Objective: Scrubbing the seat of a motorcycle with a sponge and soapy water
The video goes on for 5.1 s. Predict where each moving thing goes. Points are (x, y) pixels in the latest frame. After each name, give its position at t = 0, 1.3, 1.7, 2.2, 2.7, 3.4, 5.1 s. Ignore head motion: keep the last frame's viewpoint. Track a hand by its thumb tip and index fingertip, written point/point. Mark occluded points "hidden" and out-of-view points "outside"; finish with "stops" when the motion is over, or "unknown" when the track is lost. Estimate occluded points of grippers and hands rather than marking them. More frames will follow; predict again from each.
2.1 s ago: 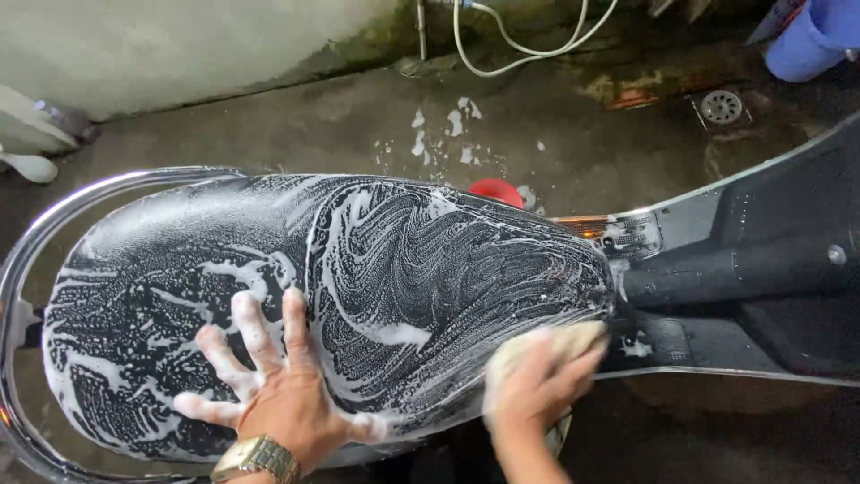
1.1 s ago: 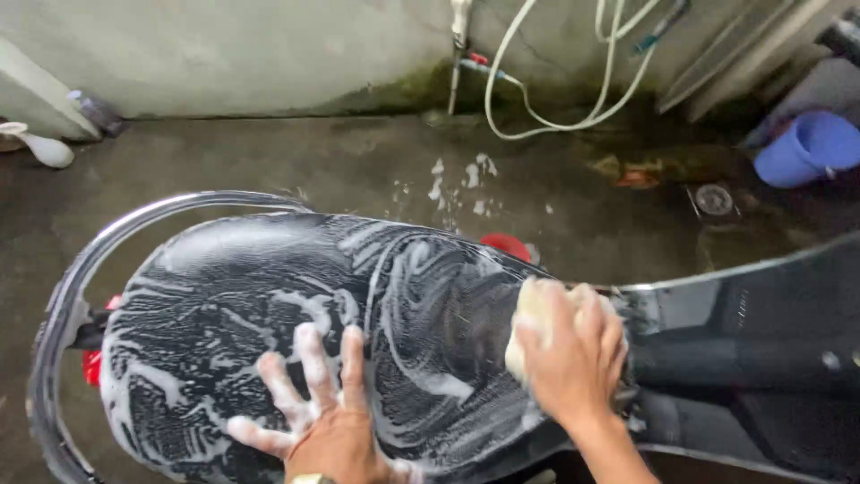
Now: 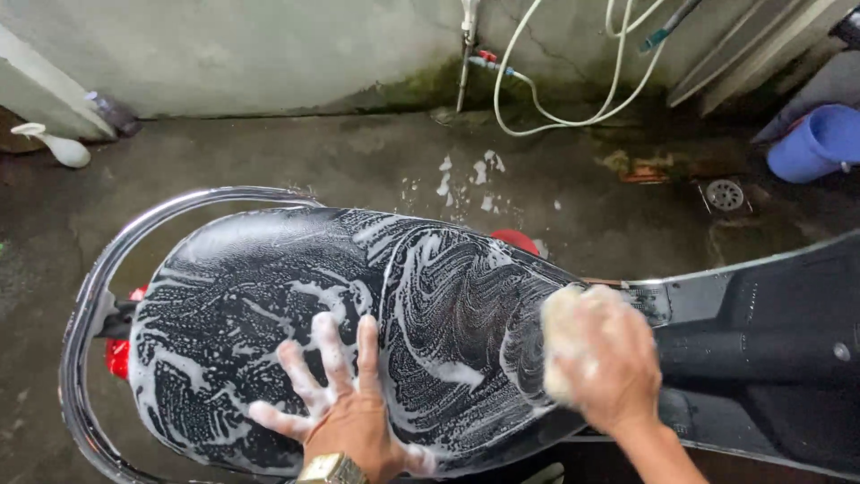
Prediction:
beige soapy sponge: (578, 336) (570, 413) (521, 418) (491, 440) (573, 408) (602, 343) hidden
left hand: (440, 467)/(366, 320) (431, 457)/(357, 309) (442, 455)/(370, 283) (442, 469)/(380, 292) (449, 475)/(378, 296) (414, 448)/(353, 326) unknown
right hand: (563, 347)/(582, 304) (557, 388)/(614, 390) (518, 413)/(576, 416) (478, 415)/(537, 406) (523, 370)/(569, 348) (558, 348)/(599, 317) unknown

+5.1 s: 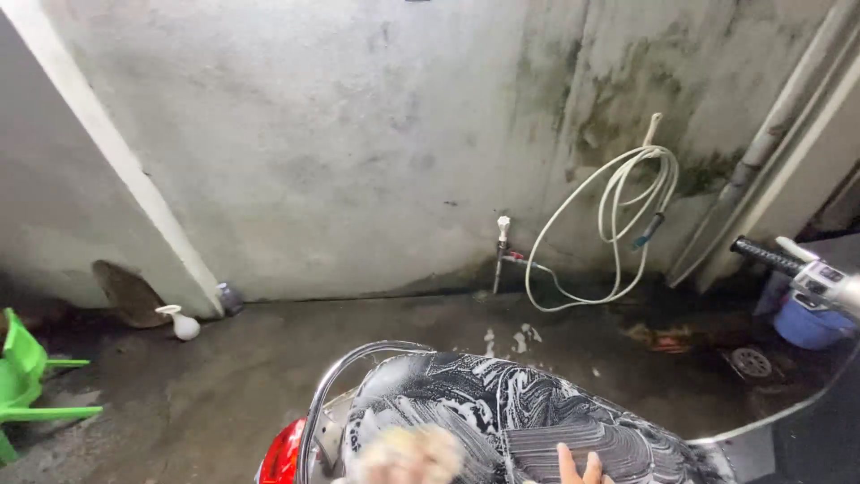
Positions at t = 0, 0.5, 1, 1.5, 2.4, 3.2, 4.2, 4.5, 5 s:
beige soapy sponge: hidden (373, 481) (386, 466) (391, 467) (382, 457) (410, 475) (435, 405) (466, 381) (398, 418)

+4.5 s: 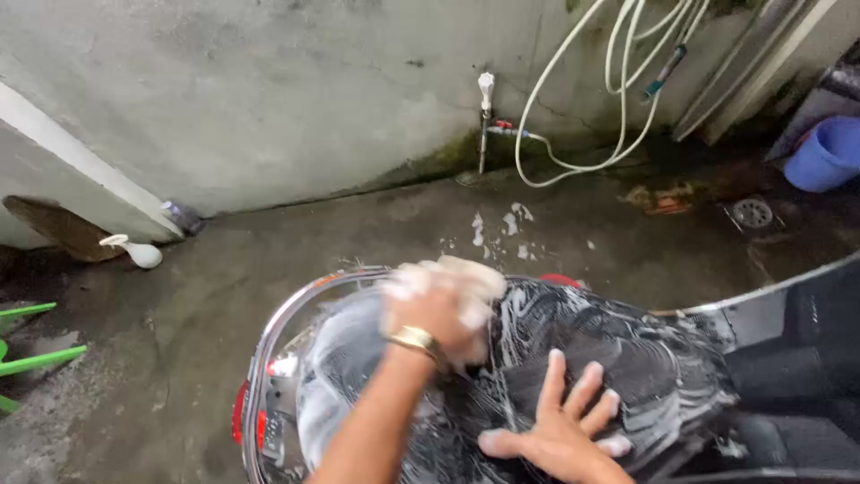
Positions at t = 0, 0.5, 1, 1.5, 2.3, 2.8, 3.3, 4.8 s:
beige soapy sponge: (450, 298) (361, 366) (337, 375) (454, 385) (531, 417) (590, 389) (570, 303) (647, 352)
left hand: (473, 306)/(450, 270) (395, 362)/(344, 333) (380, 376)/(338, 351) (480, 407)/(449, 359) (472, 436)/(349, 394) (478, 427)/(353, 378) (439, 390)/(332, 368) (479, 443)/(357, 387)

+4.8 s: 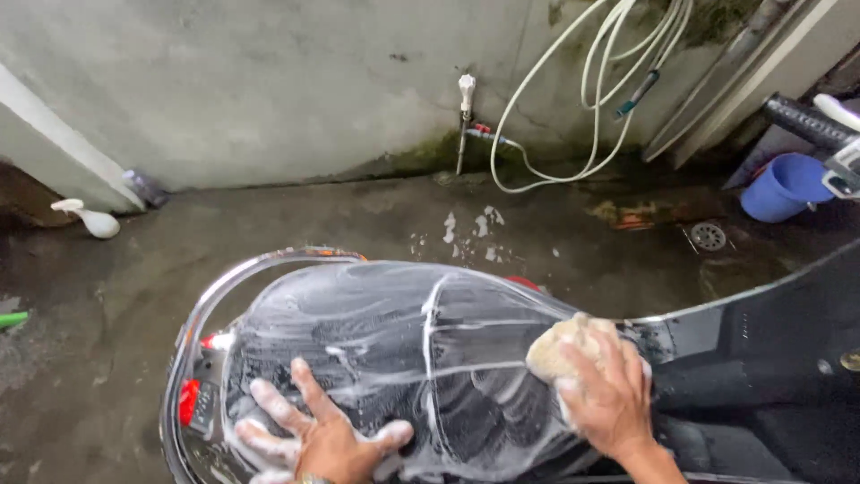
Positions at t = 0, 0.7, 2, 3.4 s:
beige soapy sponge: (578, 355) (580, 412) (579, 448) hidden
right hand: (555, 394)/(560, 355) (565, 434)/(546, 424) (573, 441)/(622, 452) unknown

